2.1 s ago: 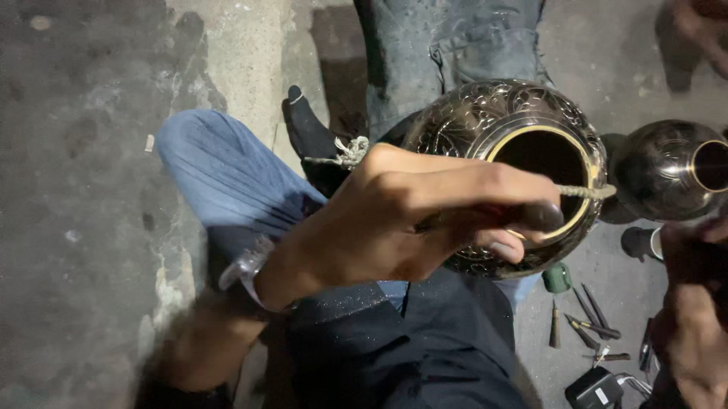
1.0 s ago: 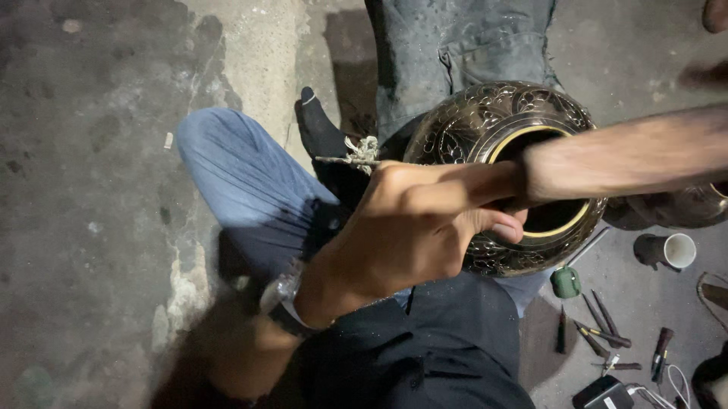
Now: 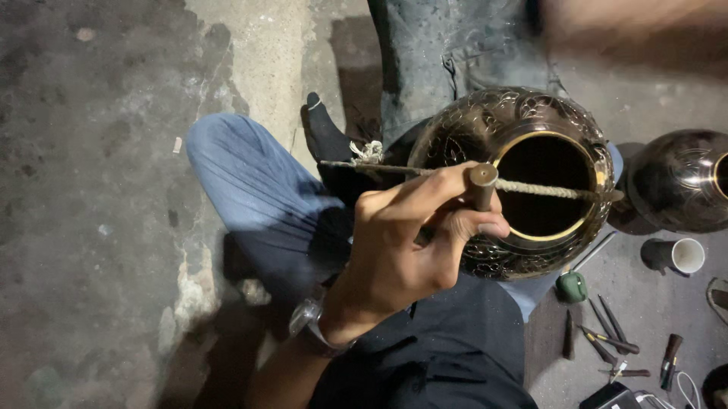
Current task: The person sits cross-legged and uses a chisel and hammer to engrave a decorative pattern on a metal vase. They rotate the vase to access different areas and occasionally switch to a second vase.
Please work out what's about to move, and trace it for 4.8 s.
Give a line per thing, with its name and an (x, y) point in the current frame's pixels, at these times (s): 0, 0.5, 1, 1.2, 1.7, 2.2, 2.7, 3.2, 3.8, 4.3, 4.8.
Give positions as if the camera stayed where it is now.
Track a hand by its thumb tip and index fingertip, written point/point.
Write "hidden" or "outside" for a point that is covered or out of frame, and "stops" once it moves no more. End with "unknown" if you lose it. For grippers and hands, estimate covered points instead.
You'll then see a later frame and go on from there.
metal engraving chisel: (480, 187) (534, 217) (464, 187) (443, 190) (430, 201) (475, 215) (556, 227) (535, 221) (499, 213) (516, 212) (544, 225)
wooden striking stick: (648, 28) (591, 145) (659, 100) (700, 28) (526, 48) (637, 61) outside (703, 179) (595, 161) (664, 156) (675, 174)
left hand: (480, 203)/(487, 177) (479, 222)/(514, 197) (477, 197)/(488, 178) (455, 195)/(463, 190) (448, 201)/(450, 207) (474, 213)/(487, 191) (526, 238)/(580, 217) (511, 239)/(540, 203) (471, 220)/(498, 212) (500, 218)/(532, 198) (485, 226)/(533, 212)
right hand: (575, 67)/(528, 36) (600, 72)/(547, 37) (602, 69)/(545, 29) (598, 64)/(538, 27) (589, 66)/(520, 32) (632, 91)/(580, 39) (715, 201)/(711, 137) (697, 193)/(706, 112) (668, 187)/(632, 73) (656, 222)/(674, 96) (697, 209)/(708, 140)

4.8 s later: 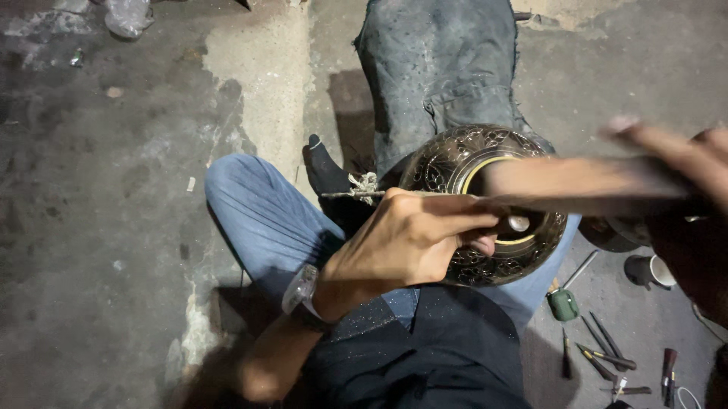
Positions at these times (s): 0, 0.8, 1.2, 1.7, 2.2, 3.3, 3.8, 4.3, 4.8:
large engraved metal vase: (485, 204) (485, 204) (485, 204) (499, 206) (544, 200) stops
metal engraving chisel: (503, 225) (484, 269) (491, 244) (371, 154) (473, 226) (587, 240) (593, 243) (633, 264) (614, 261)
wooden striking stick: (614, 187) (597, 255) (627, 229) (630, 198) (641, 235) (664, 239) (693, 206) (659, 252) (694, 283)
left hand: (460, 230)/(493, 215) (486, 260)/(521, 245) (442, 245)/(484, 234) (388, 151)/(362, 144) (498, 225)/(505, 227) (549, 246)/(595, 219) (535, 252)/(601, 223) (577, 251)/(645, 243) (559, 260)/(624, 246)
right hand: (635, 215)/(634, 159) (644, 270)/(631, 196) (615, 238)/(641, 193) (564, 229)/(569, 209) (589, 236)/(603, 228) (636, 265)/(660, 219) (641, 260)/(639, 215) (673, 274)/(664, 239) (642, 278)/(686, 253)

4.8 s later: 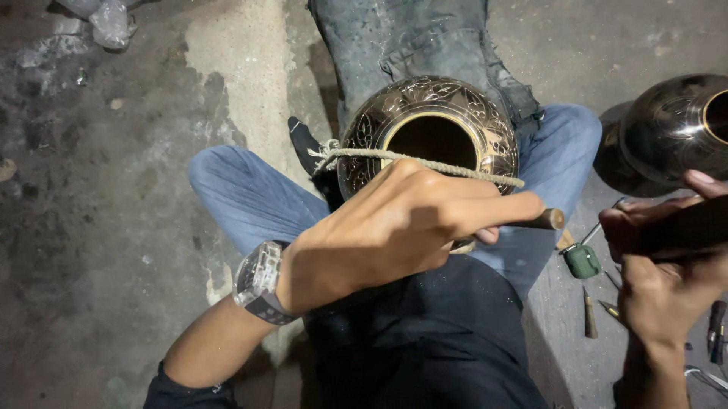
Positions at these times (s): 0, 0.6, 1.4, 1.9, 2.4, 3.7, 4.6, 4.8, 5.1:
metal engraving chisel: (526, 222) (540, 244) (500, 213) (409, 218) (407, 229) (397, 237) hidden hidden hidden
wooden striking stick: (682, 231) (616, 250) (622, 215) (681, 196) (559, 153) (432, 164) (480, 191) (485, 182) (469, 205)
left hand: (472, 225)/(532, 205) (478, 215)/(534, 215) (469, 205)/(505, 197) (430, 214)/(429, 190) (413, 224)/(413, 224) (413, 226)/(406, 231) (414, 243)/(425, 223) (419, 239)/(410, 221) (415, 232)/(413, 226)
right hand: (624, 231)/(672, 197) (612, 243)/(670, 218) (618, 217)/(620, 207) (623, 224)/(645, 173) (589, 192)/(577, 85) (523, 132)/(400, 84) (471, 169)/(341, 181) (507, 156)/(370, 183) (549, 165)/(420, 159)

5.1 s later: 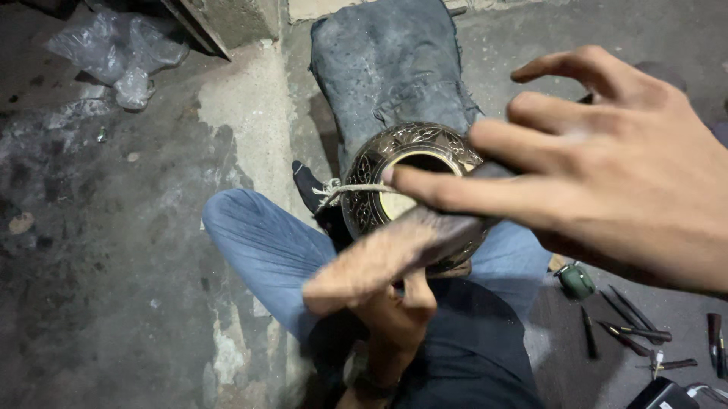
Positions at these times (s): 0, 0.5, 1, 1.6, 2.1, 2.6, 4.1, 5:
metal engraving chisel: hidden hidden hidden hidden hidden (446, 229) (306, 205) (306, 208)
wooden striking stick: (455, 222) (472, 221) (462, 218) (545, 178) (526, 214) (581, 159) (535, 69) (488, 203)
knotted rope: (375, 187) (375, 187) (375, 187) (375, 187) (375, 187) (375, 187) (375, 187) (390, 211)
left hand: (413, 252)/(411, 247) (407, 253)/(405, 253) (409, 267)/(410, 249) (441, 243)/(453, 231) (430, 246)/(438, 241) (431, 228)/(438, 210) (325, 201)/(300, 201) (314, 203)/(297, 199)
right hand: (516, 186)/(412, 186) (501, 200)/(402, 188) (520, 207)/(438, 155) (567, 208)/(514, 140) (575, 205)/(517, 160) (587, 208)/(548, 123) (497, 115)/(508, 89) (454, 249)/(491, 199)

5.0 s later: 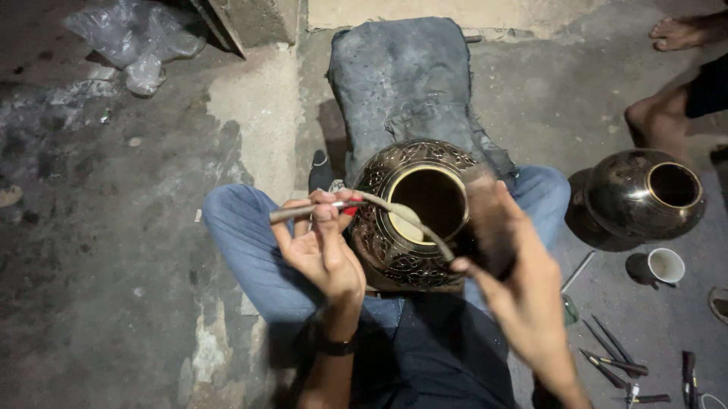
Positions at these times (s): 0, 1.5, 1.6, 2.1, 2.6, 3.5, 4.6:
large engraved metal vase: (423, 214) (408, 213) (408, 213) (408, 213) (408, 213) (418, 213) (419, 214)
metal engraving chisel: (316, 209) (371, 231) (374, 233) (384, 234) (350, 222) (295, 203) (304, 207)
wooden striking stick: (491, 222) (502, 240) (511, 224) (591, 144) (448, 208) (544, 175) (540, 178)
knotted rope: (407, 218) (388, 225) (388, 225) (388, 225) (388, 225) (388, 225) (418, 204)
left hand: (325, 205)/(309, 199) (372, 234)/(379, 225) (372, 235)/(381, 224) (374, 237)/(386, 218) (373, 252)/(385, 238) (308, 205)/(288, 196) (318, 205)/(298, 195)
right hand: (455, 263)/(494, 218) (491, 226)/(498, 210) (494, 220)/(506, 198) (527, 196)/(533, 139) (489, 197)/(406, 139) (502, 196)/(516, 165) (495, 196)/(507, 173)

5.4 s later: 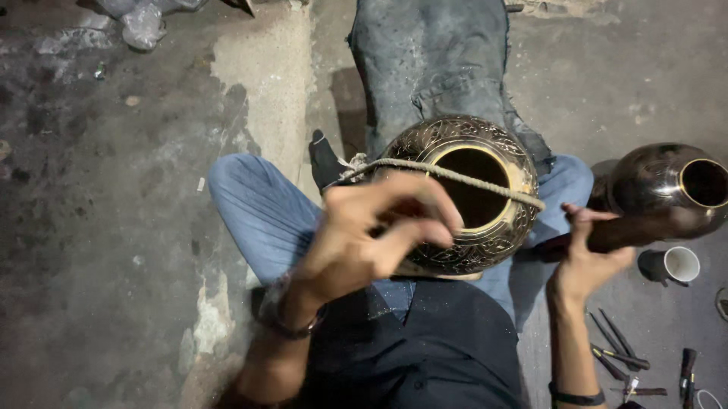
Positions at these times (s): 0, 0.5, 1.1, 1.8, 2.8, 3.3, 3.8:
metal engraving chisel: (404, 214) (488, 243) (489, 226) (487, 225) (498, 260) (505, 277) (520, 271)
wooden striking stick: (620, 233) (622, 217) (641, 214) (665, 200) (590, 274) (609, 308) (614, 284)
left hand: (437, 218)/(447, 211) (469, 233)/(492, 220) (459, 218)/(489, 207) (470, 219)/(482, 207) (473, 244)/(514, 247) (471, 245)/(535, 265) (469, 235)/(543, 252)
right hand: (584, 209)/(585, 215) (585, 200)/(589, 210) (638, 211)/(627, 208) (646, 198)/(646, 189) (593, 262)/(616, 227) (557, 274)/(587, 267) (564, 267)/(612, 240)

